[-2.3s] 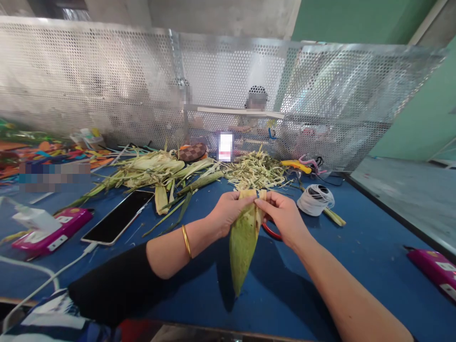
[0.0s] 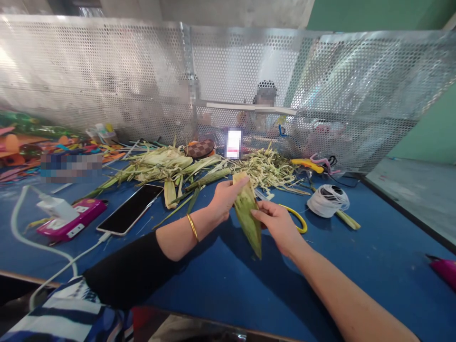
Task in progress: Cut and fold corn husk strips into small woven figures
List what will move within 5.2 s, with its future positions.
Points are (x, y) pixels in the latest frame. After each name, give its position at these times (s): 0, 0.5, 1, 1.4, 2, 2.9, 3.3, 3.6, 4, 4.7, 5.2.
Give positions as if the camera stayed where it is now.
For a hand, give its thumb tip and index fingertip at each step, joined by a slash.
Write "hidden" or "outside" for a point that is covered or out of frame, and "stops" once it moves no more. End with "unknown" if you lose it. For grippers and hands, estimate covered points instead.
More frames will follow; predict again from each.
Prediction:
broad green corn husk: (247, 214) (253, 212) (257, 210) (273, 170) (288, 173) (278, 192) (263, 217) (265, 235) (265, 232) (266, 227) (266, 228)
left hand: (248, 179)/(247, 189) (248, 178)/(243, 193) (246, 175)/(237, 188) (232, 174)/(234, 180) (244, 190)/(243, 195) (255, 196)/(256, 193) (261, 189)/(259, 191) (268, 202)/(267, 200) (269, 203)/(257, 202) (259, 190)/(256, 200) (267, 206)/(258, 206)
right hand: (247, 212)/(251, 215) (255, 209)/(256, 211) (262, 203)/(262, 207) (286, 177)/(283, 175) (295, 175)/(294, 176) (283, 192)/(284, 195) (264, 202)/(265, 209) (269, 199)/(270, 203) (271, 198)/(275, 207) (271, 198)/(276, 206) (265, 203)/(265, 201)

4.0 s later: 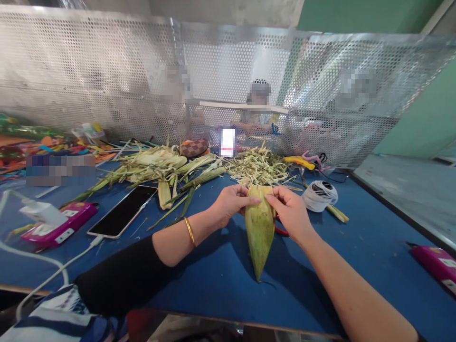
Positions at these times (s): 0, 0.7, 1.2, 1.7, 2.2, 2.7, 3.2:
broad green corn husk: (259, 229) (261, 224) (261, 224) (256, 214) (262, 209) (255, 196) (254, 184)
left hand: (263, 200)/(251, 199) (253, 188)/(250, 197) (262, 203)/(253, 203) (250, 196)/(246, 200) (256, 200)/(254, 206) (248, 194)/(246, 199) (259, 201)/(257, 203)
right hand: (265, 196)/(269, 204) (265, 195)/(270, 202) (259, 200)/(259, 198) (256, 202)/(255, 201) (259, 198)/(259, 199) (253, 200)/(252, 204) (255, 200)/(259, 205)

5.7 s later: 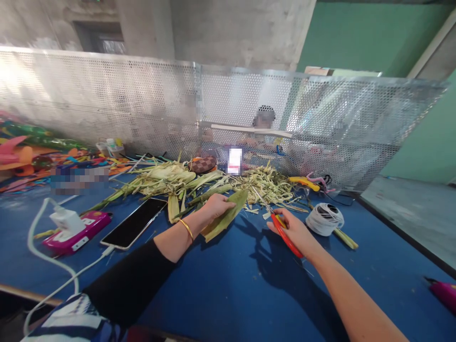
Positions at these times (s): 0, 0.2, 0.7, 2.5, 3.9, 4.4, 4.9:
broad green corn husk: (226, 216) (228, 217) (230, 220) hidden (264, 203) (250, 219) (243, 207)
red and yellow scissors: (281, 229) (280, 230) (280, 230) (279, 239) stops
right hand: (266, 225)/(269, 216) (267, 225)/(269, 218) (265, 224)/(269, 222) outside/(145, 236) (271, 205)/(267, 198) (253, 225)/(254, 227) (261, 225)/(247, 216)

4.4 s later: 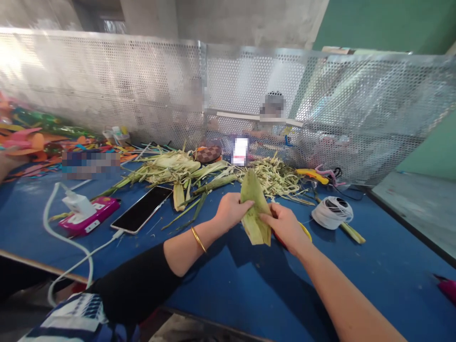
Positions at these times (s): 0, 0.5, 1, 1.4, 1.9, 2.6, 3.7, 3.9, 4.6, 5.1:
broad green corn husk: (254, 209) (248, 197) (260, 210) (256, 225) (255, 253) (258, 256) (256, 261) (256, 261) (255, 256) (251, 253)
left hand: (252, 203)/(249, 209) (246, 196)/(243, 200) (260, 188)/(263, 203) (256, 192)/(254, 192) (265, 212)/(261, 211) (263, 208)/(262, 214) (266, 209)/(266, 216) (266, 210)/(266, 216) (264, 207)/(263, 214) (264, 204)/(260, 212)
right hand: (258, 215)/(259, 217) (265, 215)/(252, 207) (269, 205)/(269, 207) (260, 212)/(265, 220) (261, 210)/(263, 212) (266, 209)/(266, 207) (265, 209)/(269, 212) (265, 208)/(268, 213) (263, 207)/(265, 210) (266, 203)/(268, 208)

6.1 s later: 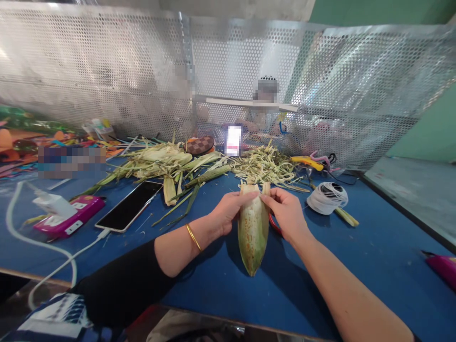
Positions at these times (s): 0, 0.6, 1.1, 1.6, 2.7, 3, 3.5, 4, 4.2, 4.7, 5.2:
broad green corn husk: (252, 229) (245, 218) (244, 222) (244, 227) (252, 246) (255, 251) (255, 250) (251, 252) (252, 254) (259, 258) (255, 250)
narrow corn husk strip: (266, 202) (265, 204) (351, 203) (271, 247) stops
left hand: (260, 193)/(257, 199) (246, 190)/(245, 193) unknown
right hand: (259, 196)/(262, 200) (270, 187)/(273, 192) (353, 169)/(351, 177) (259, 193)/(258, 194) (256, 198)/(259, 200) (258, 198)/(260, 200) (259, 196)/(262, 201) (259, 198)/(263, 203) (260, 198)/(264, 202) (259, 198)/(263, 203) (256, 198)/(260, 199)

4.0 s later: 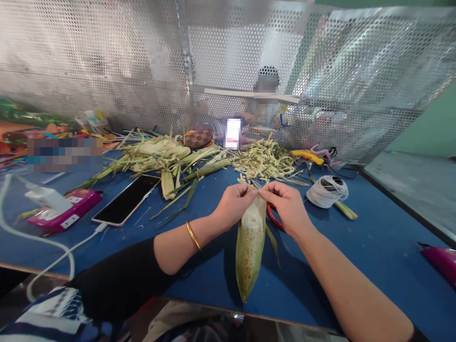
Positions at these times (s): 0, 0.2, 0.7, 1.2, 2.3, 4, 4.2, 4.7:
broad green corn husk: (250, 245) (251, 247) (258, 251) (254, 243) (251, 237) (245, 210) (244, 210) (238, 189)
left hand: (260, 191)/(256, 201) (262, 192)/(257, 201) (260, 193)/(258, 200) (255, 190)/(256, 197) (257, 185)/(254, 199) (250, 182)/(249, 196) (247, 181)/(246, 195) (236, 176)/(234, 190)

